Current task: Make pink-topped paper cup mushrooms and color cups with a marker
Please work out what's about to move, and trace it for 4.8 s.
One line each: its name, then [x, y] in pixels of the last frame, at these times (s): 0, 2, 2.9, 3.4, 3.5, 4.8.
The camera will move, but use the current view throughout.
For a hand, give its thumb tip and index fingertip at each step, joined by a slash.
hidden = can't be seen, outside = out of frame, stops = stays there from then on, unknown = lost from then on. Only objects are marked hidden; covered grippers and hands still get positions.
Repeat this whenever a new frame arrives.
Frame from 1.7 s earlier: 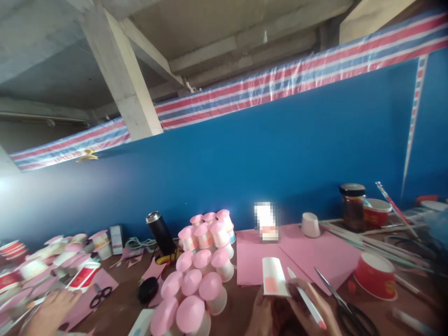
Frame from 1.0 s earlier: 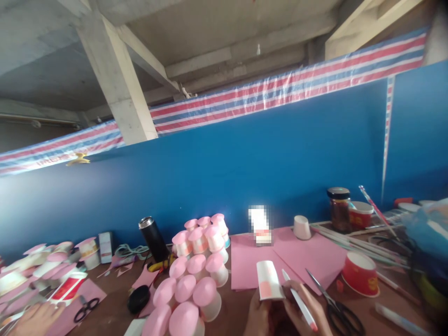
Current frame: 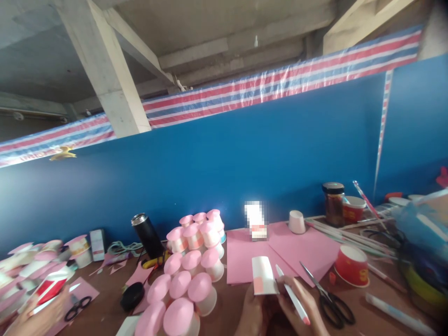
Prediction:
white paper cup with pink coloring: hidden [261, 274] [264, 276] [264, 276] [262, 278] [265, 282]

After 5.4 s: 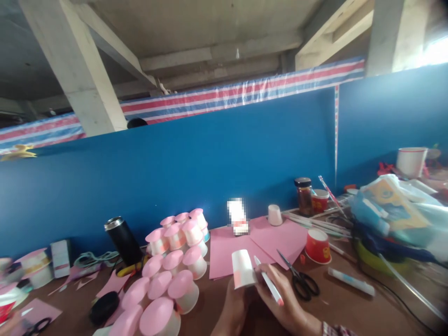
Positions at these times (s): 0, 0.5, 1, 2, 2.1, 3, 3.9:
white marker with pink end: [269, 282] [273, 280] [282, 289] [275, 286] stops
left hand: [253, 273]/[262, 272] [251, 272]/[259, 269] [252, 276]/[255, 281] [251, 279]/[253, 284] stops
right hand: [260, 281]/[257, 277] [263, 279]/[260, 273] [270, 292]/[263, 283] [265, 286]/[259, 284] stops

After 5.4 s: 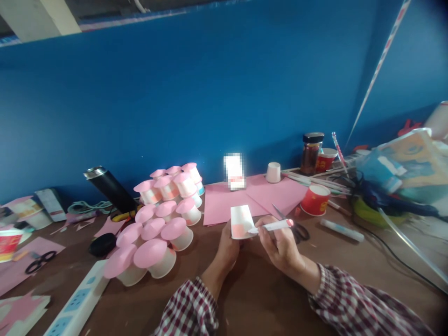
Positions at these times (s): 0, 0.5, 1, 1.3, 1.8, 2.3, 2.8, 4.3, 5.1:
white paper cup with pink coloring: [242, 222] [241, 222] [243, 222] [241, 222] [242, 223] [239, 223] [233, 216] [237, 220] [238, 221]
white marker with pink end: [272, 227] [272, 225] [274, 223] [271, 225] [274, 223] [272, 224] [278, 223] [274, 240] [272, 229]
left hand: [249, 227]/[248, 228] [248, 226]/[248, 228] [251, 226]/[251, 227] [248, 226]/[249, 227] [252, 228]/[252, 228] [250, 228]/[249, 227] [244, 223]/[246, 222] [233, 226]/[233, 213] [236, 222]/[237, 213]
right hand: [262, 228]/[257, 230] [262, 228]/[259, 230] [265, 226]/[261, 227] [263, 227]/[259, 230] [265, 225]/[261, 227] [263, 226]/[260, 228] [266, 218]/[263, 215] [260, 230]/[258, 230] [260, 230]/[255, 231]

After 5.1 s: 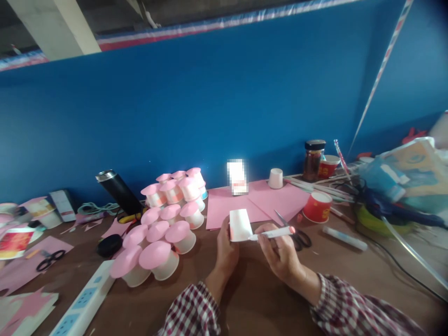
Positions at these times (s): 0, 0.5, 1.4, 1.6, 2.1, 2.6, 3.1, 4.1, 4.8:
left hand: [238, 226]/[239, 217] [239, 227]/[239, 217] [243, 229]/[243, 220] [242, 228]/[242, 220] [242, 229]/[242, 222] [246, 233]/[243, 223] [241, 230]/[242, 225] [245, 231]/[243, 224] [245, 230]/[244, 226]

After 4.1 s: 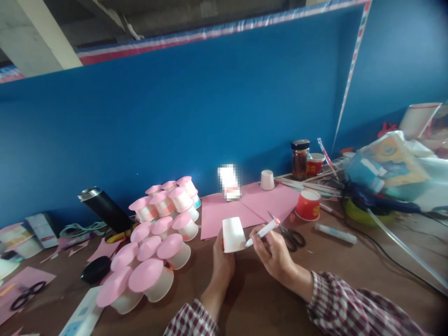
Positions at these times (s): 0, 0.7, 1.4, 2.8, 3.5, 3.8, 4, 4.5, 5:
white paper cup with pink coloring: [234, 234] [235, 236] [234, 234] [233, 235] [233, 234] [234, 235] [231, 233] [228, 232] [239, 223]
white marker with pink end: [263, 232] [265, 231] [266, 229] [266, 229] [266, 229] [267, 228] [269, 228] [256, 247] [265, 238]
left hand: [240, 238]/[237, 230] [240, 236]/[239, 232] [240, 237]/[239, 232] [241, 236]/[242, 234] [240, 235]/[243, 233] [240, 237]/[244, 236] [239, 236]/[243, 233] [239, 238]/[245, 242] [243, 238]/[221, 219]
right hand: [254, 235]/[253, 238] [256, 234]/[254, 237] [256, 232]/[255, 235] [257, 233]/[255, 237] [256, 231]/[254, 236] [257, 231]/[256, 235] [260, 229]/[257, 235] [246, 245]/[245, 238] [256, 235]/[252, 230]

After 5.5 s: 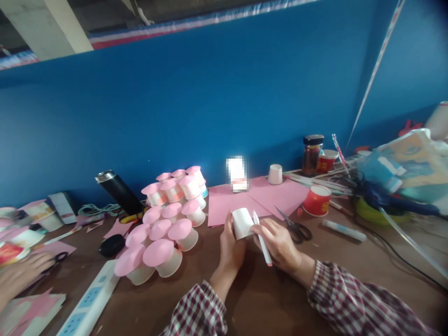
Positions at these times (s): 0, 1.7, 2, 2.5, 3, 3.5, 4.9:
white marker with pink end: [262, 239] [270, 228] [269, 229] [268, 227] [266, 228] [269, 226] [268, 222]
left hand: [245, 231]/[233, 210] [243, 227]/[241, 216] [242, 227]/[240, 213] [243, 227]/[242, 218] [244, 227]/[242, 218] [244, 226]/[245, 221] [245, 229]/[242, 217]
right hand: [258, 235]/[250, 233] [258, 230]/[256, 231] [257, 230]/[255, 232] [257, 230]/[255, 231] [255, 231]/[255, 234] [257, 228]/[257, 231] [258, 226]/[258, 229]

